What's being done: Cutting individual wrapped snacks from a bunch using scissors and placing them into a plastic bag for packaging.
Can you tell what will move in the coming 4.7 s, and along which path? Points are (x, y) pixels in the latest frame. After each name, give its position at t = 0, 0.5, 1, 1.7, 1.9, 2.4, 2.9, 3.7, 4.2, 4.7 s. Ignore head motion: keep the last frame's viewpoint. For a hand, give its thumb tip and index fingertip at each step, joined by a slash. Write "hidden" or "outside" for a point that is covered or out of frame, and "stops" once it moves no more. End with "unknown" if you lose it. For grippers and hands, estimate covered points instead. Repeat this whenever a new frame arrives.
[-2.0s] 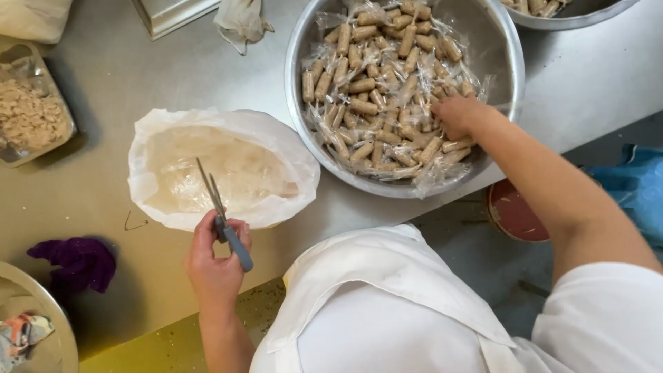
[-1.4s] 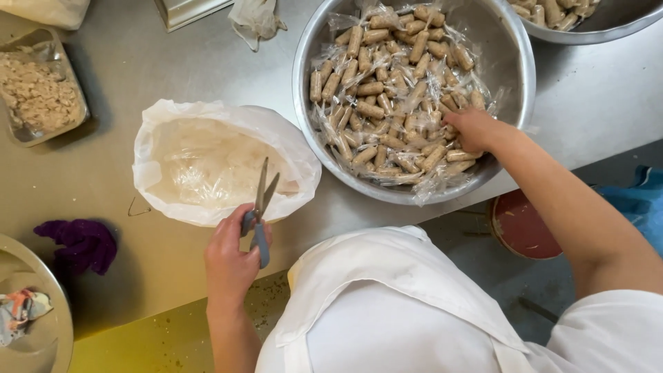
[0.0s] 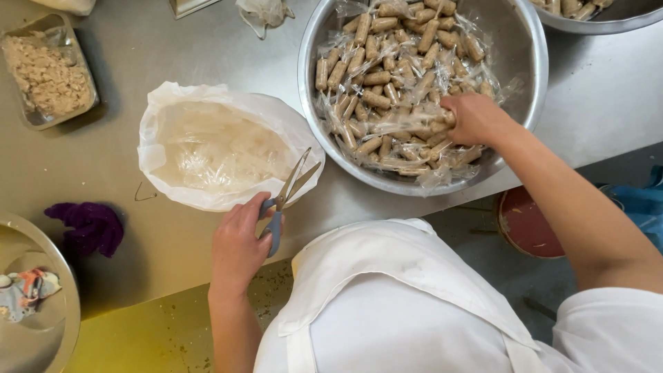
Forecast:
blue-grey handled scissors: (280, 204) (274, 204) (207, 224) (222, 230) (209, 227) (209, 231) (215, 227) (206, 233) (165, 227) (201, 232)
bunch of wrapped snack rolls: (427, 122) (449, 110) (369, 93) (256, 152) (253, 150) (246, 145) (248, 154) (250, 158) (244, 145) (221, 102)
left hand: (284, 219)/(268, 197) (271, 220)/(260, 193) (243, 237)/(222, 222) (227, 260)/(222, 257) (217, 256)/(212, 259) (212, 266)/(208, 262) (216, 261)/(213, 254) (213, 260)/(215, 263) (178, 248)/(182, 252) (209, 260)/(224, 267)
right hand: (449, 136)/(444, 117) (460, 137)/(454, 114) (367, 109)/(372, 85) (265, 178)/(250, 154) (265, 177)/(248, 145) (261, 164)/(241, 141) (260, 163)/(248, 146) (266, 165)/(256, 152) (258, 167)/(249, 145) (210, 104)/(211, 84)

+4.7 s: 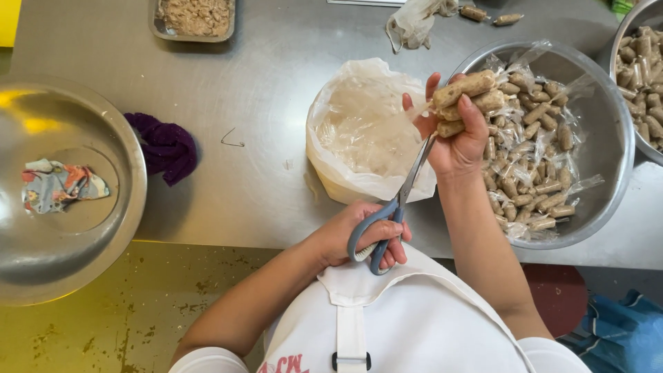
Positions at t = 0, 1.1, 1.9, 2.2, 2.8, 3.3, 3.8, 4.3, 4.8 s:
blue-grey handled scissors: (400, 200) (393, 191) (386, 190) (384, 193) (388, 196) (388, 194) (383, 192) (356, 197) (352, 205)
bunch of wrapped snack rolls: (465, 102) (441, 117) (437, 122) (435, 122) (447, 123) (445, 126) (449, 128) (418, 150) (407, 167)
left hand: (404, 227)/(406, 238) (396, 225)/(397, 217) (389, 223)/(388, 215) (389, 218)/(388, 225) (392, 222)/(394, 231) (391, 220)/(395, 228) (387, 222)/(393, 228) (355, 230)/(346, 226) (348, 235)/(344, 228)
right hand: (458, 99)/(463, 84) (450, 107)/(431, 99) (444, 114)/(433, 100) (447, 113)/(439, 105) (451, 109)/(440, 100) (452, 117)/(440, 105) (455, 120)/(448, 110) (401, 173)/(404, 135) (398, 184)/(387, 152)

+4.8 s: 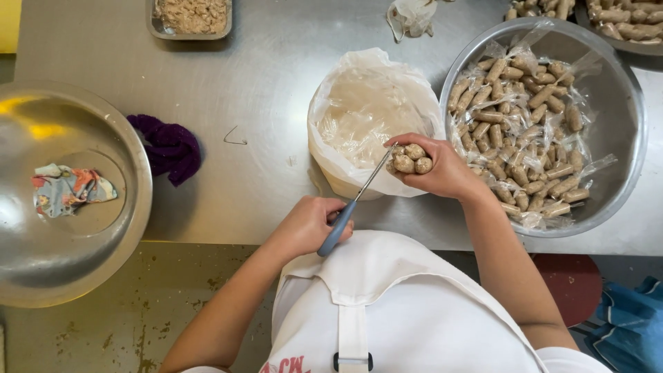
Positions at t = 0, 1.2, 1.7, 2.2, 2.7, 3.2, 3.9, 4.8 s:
blue-grey handled scissors: (355, 200) (367, 173) (367, 174) (369, 178) (372, 182) (370, 183) (381, 182) (378, 188)
bunch of wrapped snack rolls: hidden hidden (537, 133) (562, 136) (551, 166) (600, 152) (623, 126) (453, 135)
left hand: (352, 231)/(347, 223) (378, 193)/(376, 197) (378, 195)/(375, 197) (378, 201)/(375, 201) (384, 203)/(376, 203) (382, 205)/(376, 205) (397, 208)/(386, 199) (382, 223)/(364, 222)
right hand: (400, 177)/(389, 145) (541, 108)/(531, 105) (541, 146)/(533, 142) (551, 153)/(538, 141) (536, 178)/(545, 161) (584, 174)/(586, 148) (598, 116)/(629, 112) (439, 159)/(444, 125)

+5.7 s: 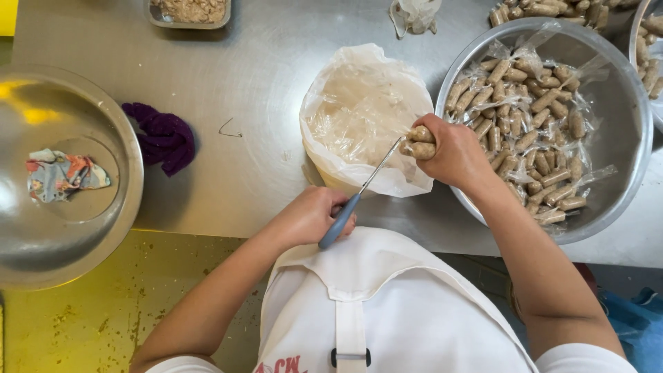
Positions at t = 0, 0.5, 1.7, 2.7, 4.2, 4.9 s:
blue-grey handled scissors: (359, 193) (355, 196) (402, 184) (398, 187) (348, 177) (424, 185)
bunch of wrapped snack rolls: (417, 143) (414, 156) (459, 95) (450, 111) hidden hidden
left hand: (355, 227)/(346, 224) (347, 224)/(342, 219) (410, 213)/(410, 223) (400, 214)/(400, 224) (356, 191)/(363, 202) (435, 203)/(437, 212)
right hand: (419, 160)/(414, 133) (413, 171)/(404, 145) (462, 86)/(453, 79) (442, 107)/(450, 92) unknown

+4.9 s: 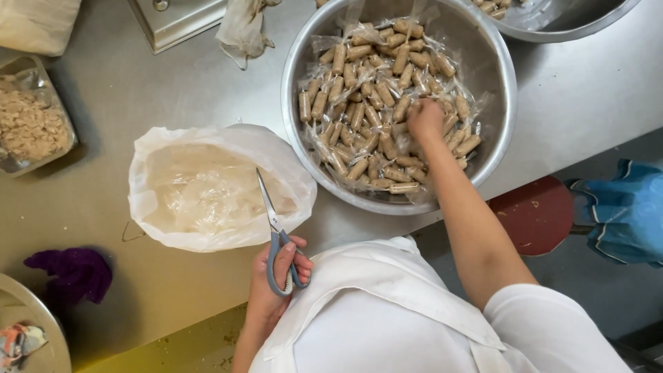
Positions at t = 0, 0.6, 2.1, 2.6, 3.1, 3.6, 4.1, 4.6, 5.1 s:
blue-grey handled scissors: (277, 230) (296, 226) (300, 222) (244, 248) (241, 258) (218, 273) (205, 273) (209, 268) (207, 266)
bunch of wrapped snack rolls: hidden hidden (423, 58) (410, 77) (278, 175) (251, 196) (245, 194) (241, 193) (240, 205)
left hand: (293, 242)/(304, 246) (314, 236)/(324, 240) (319, 231)/(323, 232) (268, 263)/(269, 252) (250, 294)/(239, 288) (225, 310)/(219, 309) (214, 310)/(212, 308) (219, 302)/(221, 300) (216, 297)/(212, 301)
right hand: (416, 108)/(419, 100) (438, 121)/(443, 71) (407, 72)/(418, 69) (391, 93)/(397, 88) (290, 204)/(274, 167) (263, 217)/(247, 190) (261, 208)/(245, 184) (260, 203)/(250, 188) (259, 204)/(245, 201)

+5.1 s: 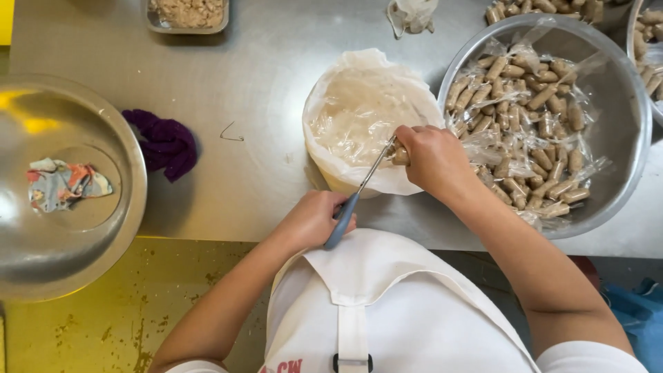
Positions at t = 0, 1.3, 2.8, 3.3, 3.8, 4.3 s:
blue-grey handled scissors: (358, 191) (398, 188) (387, 193) (381, 190) (376, 194) (348, 190)
bunch of wrapped snack rolls: (400, 152) (463, 83) (451, 107) (436, 115) (427, 124) (503, 116)
left hand: (358, 222)/(346, 224) (401, 220)/(406, 227) (393, 221)/(396, 227) (389, 216)/(392, 222) (383, 228)/(390, 231) (359, 208)/(365, 215)
right hand: (417, 160)/(408, 151) (449, 83)/(451, 67) (452, 99)/(445, 90) (440, 108)/(433, 99) (421, 122)/(418, 115) (518, 113)/(513, 96)

